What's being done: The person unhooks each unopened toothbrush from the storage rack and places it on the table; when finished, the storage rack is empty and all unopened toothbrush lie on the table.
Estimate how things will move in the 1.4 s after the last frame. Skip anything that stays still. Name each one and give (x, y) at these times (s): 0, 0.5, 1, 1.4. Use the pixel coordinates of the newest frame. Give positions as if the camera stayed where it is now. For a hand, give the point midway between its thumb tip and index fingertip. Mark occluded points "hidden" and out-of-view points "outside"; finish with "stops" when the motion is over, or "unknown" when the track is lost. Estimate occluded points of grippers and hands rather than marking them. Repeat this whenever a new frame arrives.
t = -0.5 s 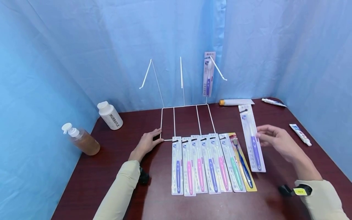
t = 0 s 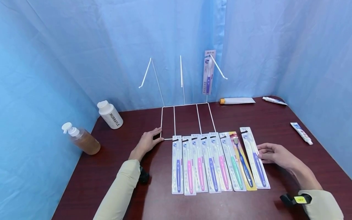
right hand: (258, 151) (257, 153) (244, 120) (225, 92)

